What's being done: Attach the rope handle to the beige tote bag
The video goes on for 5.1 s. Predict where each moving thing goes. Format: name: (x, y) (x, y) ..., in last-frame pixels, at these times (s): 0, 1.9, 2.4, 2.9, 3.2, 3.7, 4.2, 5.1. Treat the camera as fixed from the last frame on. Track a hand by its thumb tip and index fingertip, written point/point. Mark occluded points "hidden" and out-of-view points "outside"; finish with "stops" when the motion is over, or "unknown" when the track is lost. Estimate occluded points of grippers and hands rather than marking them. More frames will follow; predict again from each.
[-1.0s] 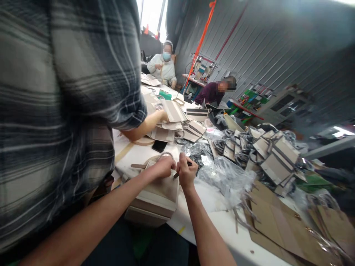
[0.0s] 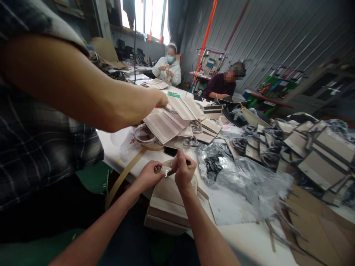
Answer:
dark-handled hand tool: (176, 168) (177, 160) (178, 160) (179, 160) (178, 162) (172, 170) (171, 168) (171, 165)
beige tote bag: (173, 201) hidden (184, 177) (185, 177) (174, 186) (169, 203) stops
right hand: (180, 151)/(177, 167) (173, 150)/(171, 164) (174, 151)/(170, 165) (174, 151)/(171, 164) (173, 150)/(171, 165) (178, 149)/(176, 165) unknown

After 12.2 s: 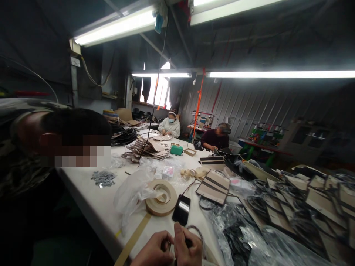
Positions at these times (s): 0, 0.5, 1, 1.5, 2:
dark-handled hand tool: (186, 244) (186, 248) (189, 253) (188, 253) (182, 251)
right hand: (176, 225)/(177, 247) (177, 227)/(175, 250) (194, 218)/(196, 241) (191, 214)/(193, 239) (182, 219)/(184, 245)

